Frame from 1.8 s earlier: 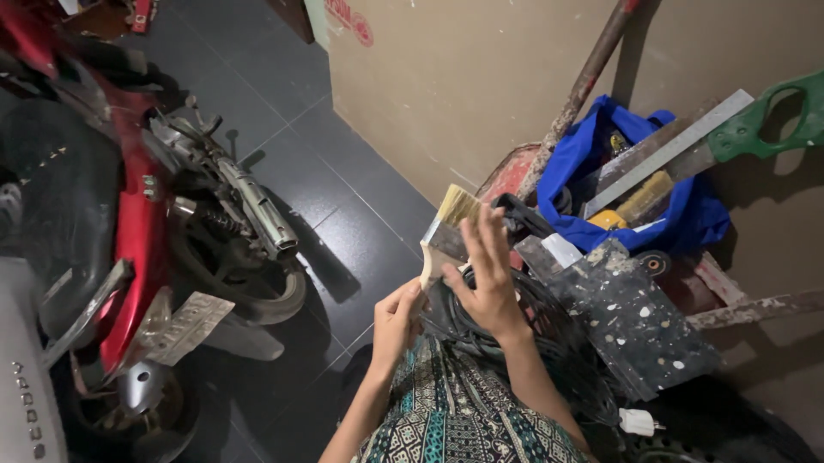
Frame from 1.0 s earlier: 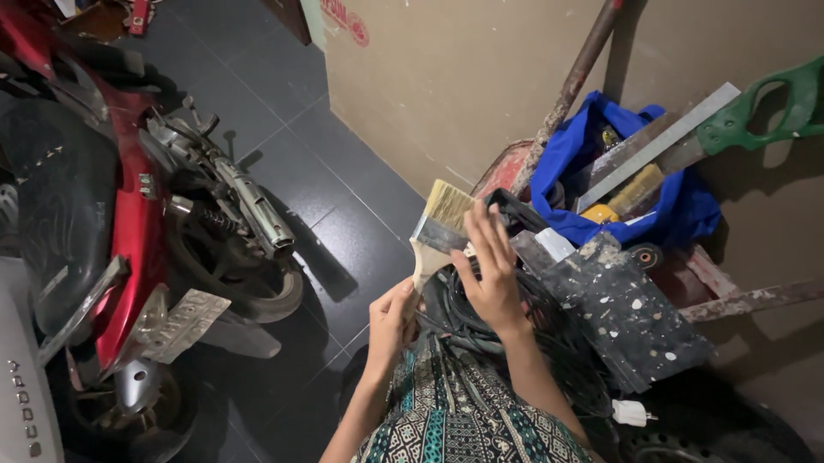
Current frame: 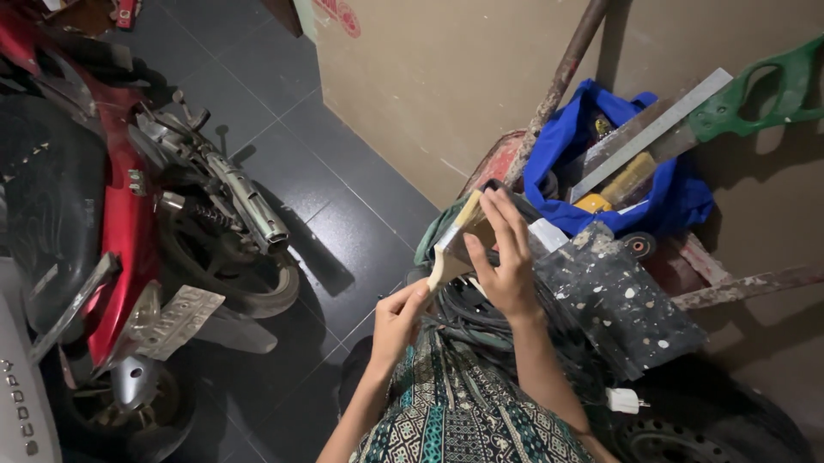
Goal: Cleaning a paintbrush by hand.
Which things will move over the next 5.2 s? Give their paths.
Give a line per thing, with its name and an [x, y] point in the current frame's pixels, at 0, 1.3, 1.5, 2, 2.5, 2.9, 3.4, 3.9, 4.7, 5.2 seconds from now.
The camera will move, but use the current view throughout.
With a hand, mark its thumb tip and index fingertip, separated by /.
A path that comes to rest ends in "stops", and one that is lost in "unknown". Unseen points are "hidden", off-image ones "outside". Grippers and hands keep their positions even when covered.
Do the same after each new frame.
wooden-handled paintbrush: [449, 244] [442, 237] [438, 237] [438, 235] [439, 236] [441, 232] [434, 234] [444, 247] [453, 246] [451, 244]
left hand: [421, 289]/[432, 280] [413, 282]/[427, 284] [414, 282]/[430, 289] [406, 278]/[425, 295] [407, 278]/[426, 284] [416, 282]/[430, 275] [407, 280]/[422, 293] [420, 289]/[417, 276] [432, 288]/[441, 289] [431, 294]/[432, 285]
right hand: [470, 235]/[488, 196] [461, 248]/[475, 208] [436, 262]/[446, 216] [450, 264]/[472, 222] [445, 267]/[462, 222] [440, 268]/[456, 223] [445, 270]/[442, 235] [461, 259]/[444, 235] [479, 272]/[478, 243] [467, 285]/[442, 254]

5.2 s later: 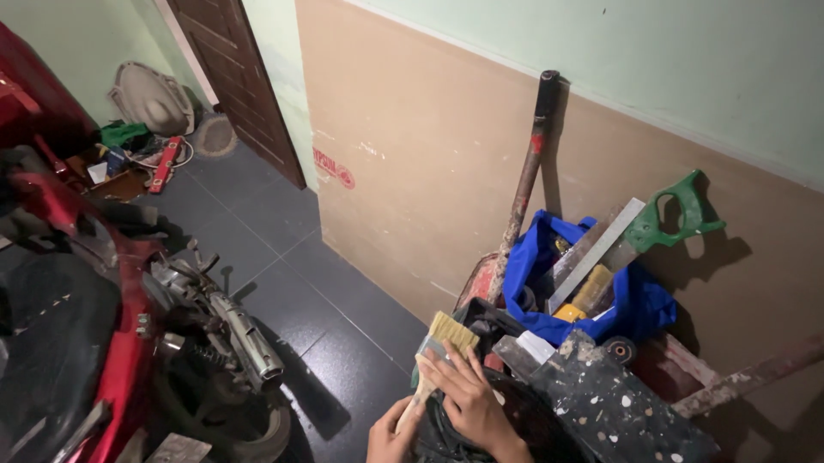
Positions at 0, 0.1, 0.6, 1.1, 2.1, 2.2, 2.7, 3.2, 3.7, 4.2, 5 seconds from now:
wooden-handled paintbrush: [434, 355] [433, 356] [435, 365] [447, 368] [415, 344] [416, 345] [415, 348] [420, 350] [422, 347] [433, 339] [434, 338]
left hand: [417, 407]/[418, 398] [418, 408]/[417, 398] [421, 413]/[416, 393] [420, 407]/[417, 395] [400, 403]/[389, 384] [401, 403]/[389, 385] [403, 404]/[391, 383] [407, 407]/[396, 385] [400, 403]/[414, 393] [405, 402]/[423, 400] [406, 406]/[422, 395]
right hand: [447, 393]/[422, 362] [447, 392]/[422, 363] [435, 400]/[416, 364] [439, 392]/[431, 376] [427, 400]/[425, 355] [430, 400]/[428, 351] [432, 393]/[422, 347] [443, 370]/[431, 342] [440, 367]/[429, 342] [432, 376]/[417, 360] [428, 381]/[410, 367]

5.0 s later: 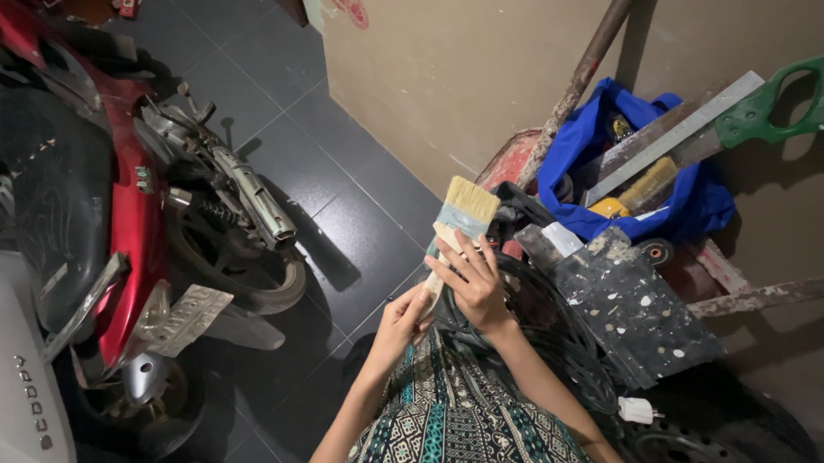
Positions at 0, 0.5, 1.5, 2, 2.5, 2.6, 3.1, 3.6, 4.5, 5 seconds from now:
wooden-handled paintbrush: [457, 226] [461, 223] [441, 264] [444, 276] [445, 276] [445, 276] [435, 283] [436, 289] [438, 294] [449, 294]
left hand: [424, 293]/[441, 282] [422, 291]/[439, 287] [442, 293]/[414, 251] [440, 299]/[432, 280] [437, 297]/[431, 283] [438, 297]/[431, 283] [428, 297]/[426, 289] [431, 303]/[427, 299] [428, 299]/[423, 288] [429, 308]/[431, 302]
right hand: [449, 271]/[430, 256] [447, 268]/[434, 251] [444, 266]/[448, 244] [472, 248]/[470, 232] [493, 237]/[484, 222] [492, 236]/[482, 228] [489, 244]/[493, 213] [479, 252]/[462, 227] [472, 271]/[458, 250] [490, 278]/[478, 256]

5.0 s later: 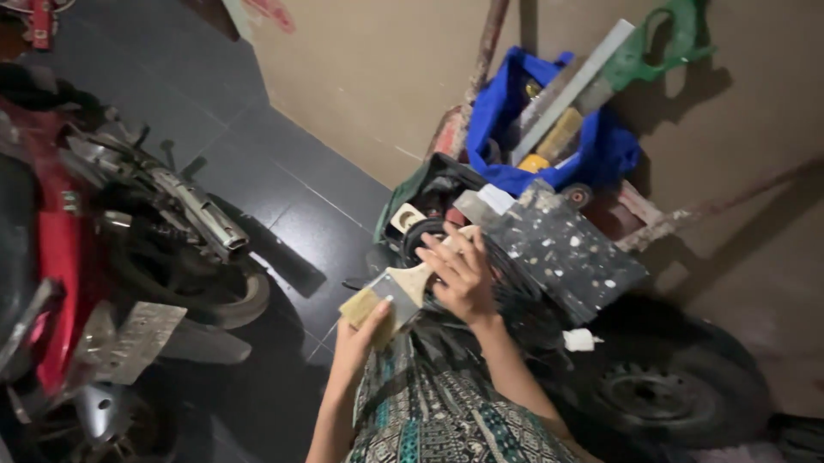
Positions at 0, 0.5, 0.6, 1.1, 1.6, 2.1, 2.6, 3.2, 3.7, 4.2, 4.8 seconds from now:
wooden-handled paintbrush: [400, 289] [399, 279] [402, 276] [377, 266] [373, 263] [395, 248] [418, 243] [407, 235] [399, 229] [411, 235] [412, 236]
left hand: [382, 306]/[384, 300] [387, 293]/[396, 291] [389, 289]/[397, 287] [363, 281]/[372, 284] [357, 276]/[366, 278] [379, 259]/[388, 260] [390, 242]/[402, 241] [384, 250]/[394, 246] [384, 253]/[387, 243] [393, 254]/[400, 247] [406, 265]/[408, 251]
right hand: [436, 268]/[421, 248] [436, 271]/[419, 252] [438, 272]/[422, 252] [417, 280]/[400, 262] [409, 277]/[385, 252] [422, 254]/[415, 222] [448, 253]/[442, 218] [432, 252]/[426, 215] [417, 256]/[394, 227] [418, 258]/[407, 230] [428, 256]/[415, 230]

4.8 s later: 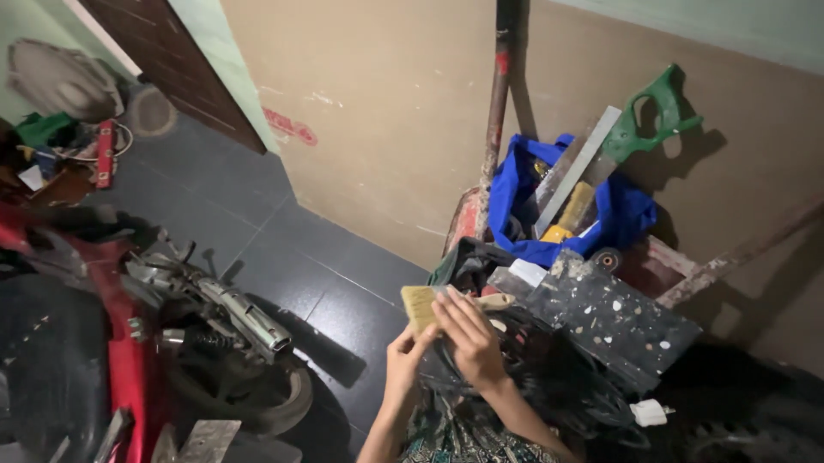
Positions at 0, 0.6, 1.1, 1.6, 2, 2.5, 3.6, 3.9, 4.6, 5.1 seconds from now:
wooden-handled paintbrush: [438, 305] [434, 314] [431, 313] [442, 315] [448, 319] [459, 320] [440, 304] [439, 304] [437, 305] [437, 294]
left hand: [433, 332]/[435, 319] [435, 333]/[422, 296] [430, 324]/[426, 302] [439, 327]/[437, 305] [448, 330]/[445, 312] [445, 337]/[446, 329] [428, 320]/[435, 327] [428, 320]/[433, 321] [432, 341]/[425, 317] [430, 346]/[426, 351]
right hand: [452, 323]/[438, 299] [458, 326]/[441, 306] [455, 321]/[440, 297] [451, 322]/[445, 305] [458, 318]/[456, 307] [475, 305]/[474, 293] [478, 313]/[460, 295] [476, 318]/[461, 295] [466, 313]/[444, 298] [454, 317]/[440, 291]

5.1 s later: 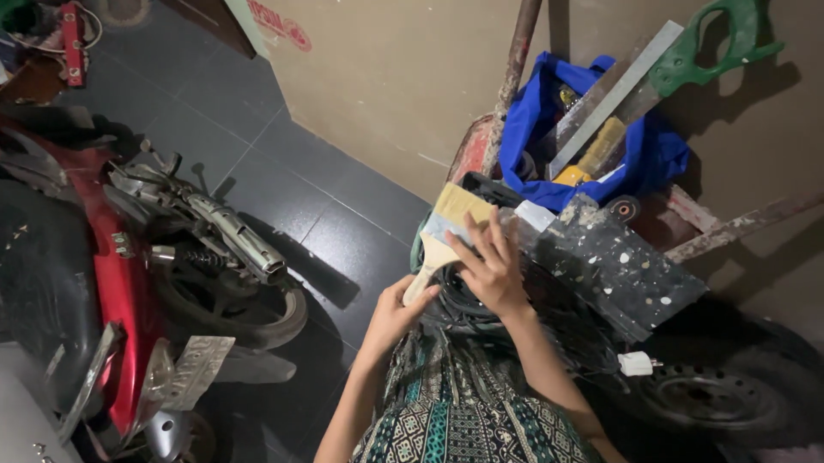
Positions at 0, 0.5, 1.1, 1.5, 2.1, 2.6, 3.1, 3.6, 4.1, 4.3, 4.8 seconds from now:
wooden-handled paintbrush: [444, 235] [441, 231] [467, 207] [504, 229] [533, 218] [514, 213] [507, 216] [489, 221] [513, 197] [495, 206] [478, 213]
dark green tool bag: [487, 192] [487, 192] [487, 192] [487, 192] [487, 192] [487, 171] [481, 173] [483, 172] [476, 173] [475, 171] [471, 164]
left hand: [437, 290]/[432, 294] [435, 284]/[428, 285] [459, 258]/[451, 262] [477, 273]/[468, 266] [440, 240]/[430, 219] [459, 215]/[441, 177] [442, 210]/[439, 185] stops
right hand: [462, 259]/[448, 232] [453, 260]/[441, 238] [503, 240]/[501, 214] [528, 230]/[537, 206] [547, 222]/[568, 213] [524, 224]/[536, 213] [524, 219]/[543, 211] [502, 220]/[519, 207] [527, 195]/[537, 183] [505, 216]/[499, 199] [476, 215]/[464, 177]

